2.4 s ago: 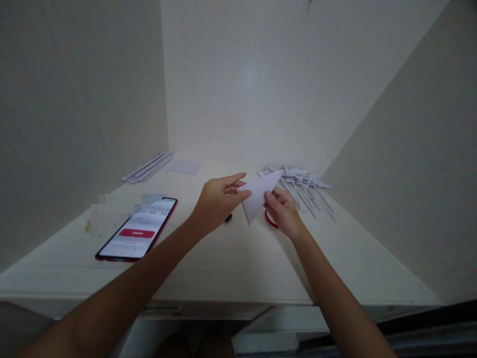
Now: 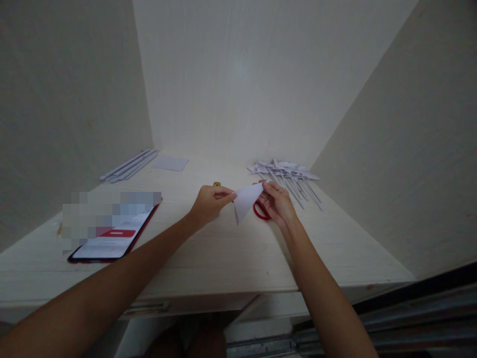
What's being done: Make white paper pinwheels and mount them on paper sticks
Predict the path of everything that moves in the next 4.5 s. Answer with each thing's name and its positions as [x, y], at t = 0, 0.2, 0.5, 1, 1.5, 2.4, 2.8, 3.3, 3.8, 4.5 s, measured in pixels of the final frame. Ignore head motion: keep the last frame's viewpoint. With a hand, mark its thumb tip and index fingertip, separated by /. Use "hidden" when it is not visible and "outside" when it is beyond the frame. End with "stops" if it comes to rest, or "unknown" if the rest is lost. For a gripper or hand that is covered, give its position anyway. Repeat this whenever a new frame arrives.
white folded paper triangle: [245, 200] [246, 201] [248, 203] [243, 201] [242, 197] [238, 189] [236, 186] [232, 181] [237, 188] [248, 178]
left hand: [239, 196]/[238, 197] [238, 197]/[238, 197] [240, 198]/[240, 199] [235, 194]/[234, 196] [234, 192]/[232, 194] [228, 186]/[227, 187] [224, 182]/[224, 184] [220, 180]/[220, 181] [226, 182]/[223, 183] [246, 203]/[244, 213]
right hand: [262, 183]/[262, 183] [264, 182]/[262, 183] [266, 181]/[264, 184] [251, 191]/[247, 193] [241, 201]/[239, 202] [236, 209]/[237, 213] [234, 214]/[236, 215] [242, 205]/[238, 199] [236, 210]/[237, 211] [241, 199]/[244, 204]

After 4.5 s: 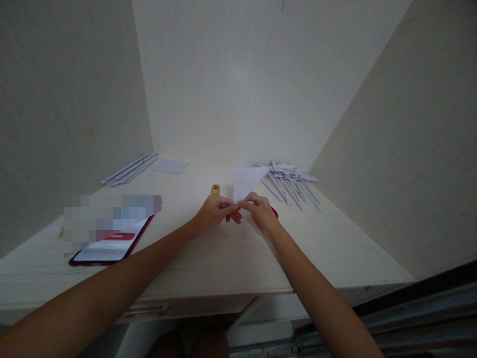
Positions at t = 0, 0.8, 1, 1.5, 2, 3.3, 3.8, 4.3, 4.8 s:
white folded paper triangle: [245, 181] [244, 188] [246, 192] [246, 195] [241, 204] [238, 205] [226, 238] [228, 234] [227, 225]
left hand: [243, 205]/[241, 215] [244, 210]/[241, 221] [245, 214]/[241, 225] [244, 215]/[243, 223] [234, 195]/[233, 197] [233, 197]/[229, 206] [240, 207]/[240, 208] [237, 199]/[233, 211] [233, 192]/[231, 200]
right hand: [239, 202]/[242, 206] [250, 191]/[255, 192] [261, 185]/[266, 186] [256, 186]/[255, 190] [247, 194]/[250, 200] [252, 187]/[249, 201] [228, 213]/[233, 225] [228, 212]/[237, 226] [228, 209]/[235, 222]

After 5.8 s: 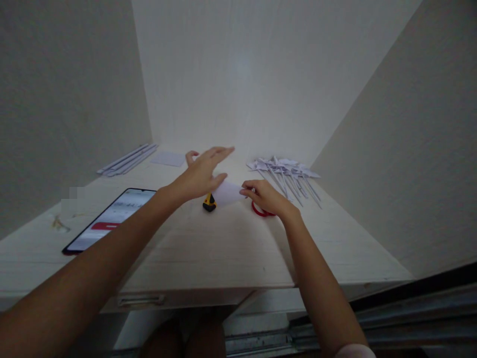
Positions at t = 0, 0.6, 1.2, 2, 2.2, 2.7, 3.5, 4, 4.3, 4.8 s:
white folded paper triangle: [225, 192] [231, 190] [229, 190] [225, 181] [226, 180] [226, 176] [225, 175] [223, 172] stops
red-handled scissors: [260, 205] [259, 200] [267, 184] [259, 186] [263, 184] [255, 192] [250, 197] stops
left hand: [227, 173]/[232, 161] [233, 179]/[236, 177] [232, 180]/[238, 165] [227, 172]/[219, 154] [226, 171]/[225, 167] [231, 180]/[233, 166] [228, 178]/[232, 163] stops
right hand: [240, 190]/[243, 198] [261, 207]/[263, 205] [255, 193]/[258, 187] [251, 193]/[253, 187] [253, 188]/[255, 185] [262, 194]/[240, 203] [256, 200]/[239, 212] [255, 201]/[239, 213] stops

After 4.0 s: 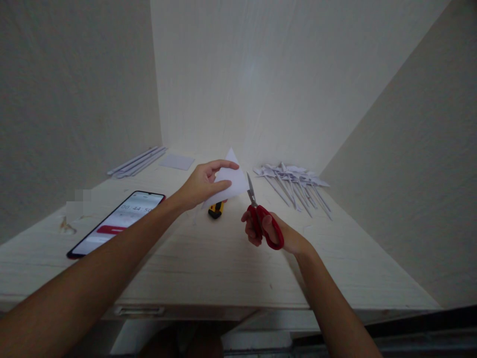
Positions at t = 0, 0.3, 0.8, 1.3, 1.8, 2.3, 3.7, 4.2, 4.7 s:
left hand: [234, 184]/[238, 168] [234, 185]/[238, 169] [234, 185]/[238, 169] [233, 185]/[238, 169] [233, 186]/[237, 170] [232, 186]/[237, 170] [232, 186]/[238, 171] [232, 187]/[238, 172] [230, 183]/[230, 173]
right hand: [264, 213]/[245, 224] [263, 213]/[246, 224] [262, 214]/[249, 225] [261, 213]/[255, 228] [259, 213]/[255, 229] [254, 212]/[258, 231] [253, 210]/[256, 235] [251, 211]/[253, 233] [248, 223]/[246, 221]

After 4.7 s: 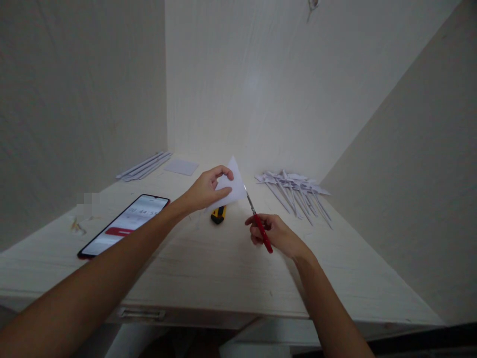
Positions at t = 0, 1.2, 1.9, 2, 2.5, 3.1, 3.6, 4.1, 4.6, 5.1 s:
white folded paper triangle: [232, 187] [236, 188] [235, 186] [235, 187] [241, 195] [244, 199] stops
red-handled scissors: [256, 217] [268, 209] [267, 222] [267, 222] [262, 218] stops
left hand: [233, 190]/[233, 180] [236, 191]/[240, 179] [236, 191]/[239, 178] [235, 191]/[239, 180] [243, 201]/[246, 188] [248, 204]/[249, 191] stops
right hand: [249, 229]/[247, 227] [268, 215]/[255, 215] [279, 217]/[256, 241] [279, 217]/[255, 240] [266, 213]/[251, 232] [271, 211]/[254, 233] [272, 212]/[257, 241] [269, 212]/[258, 238] [261, 212]/[253, 236] [261, 211]/[255, 238]

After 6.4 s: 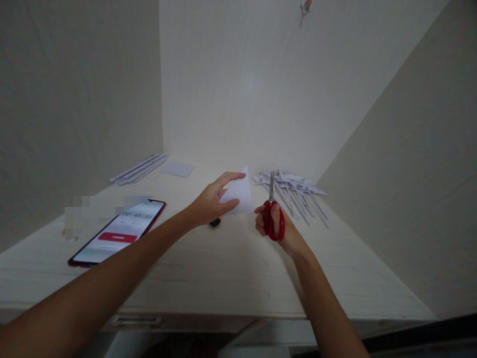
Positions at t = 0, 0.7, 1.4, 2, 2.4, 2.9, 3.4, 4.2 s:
white folded paper triangle: [238, 195] [238, 199] [240, 204] [246, 208] [250, 211] stops
red-handled scissors: [271, 205] [270, 215] [266, 219] stops
left hand: [241, 200]/[246, 177] [238, 203]/[248, 182] [241, 208]/[250, 188] [246, 214]/[255, 193] [250, 217]/[259, 194] [251, 220]/[261, 198] stops
right hand: [273, 202]/[258, 213] [274, 222]/[255, 222] [273, 213]/[254, 237] [273, 214]/[255, 242] [276, 212]/[255, 236] [276, 212]/[257, 238] [274, 211]/[256, 240] [269, 212]/[256, 242]

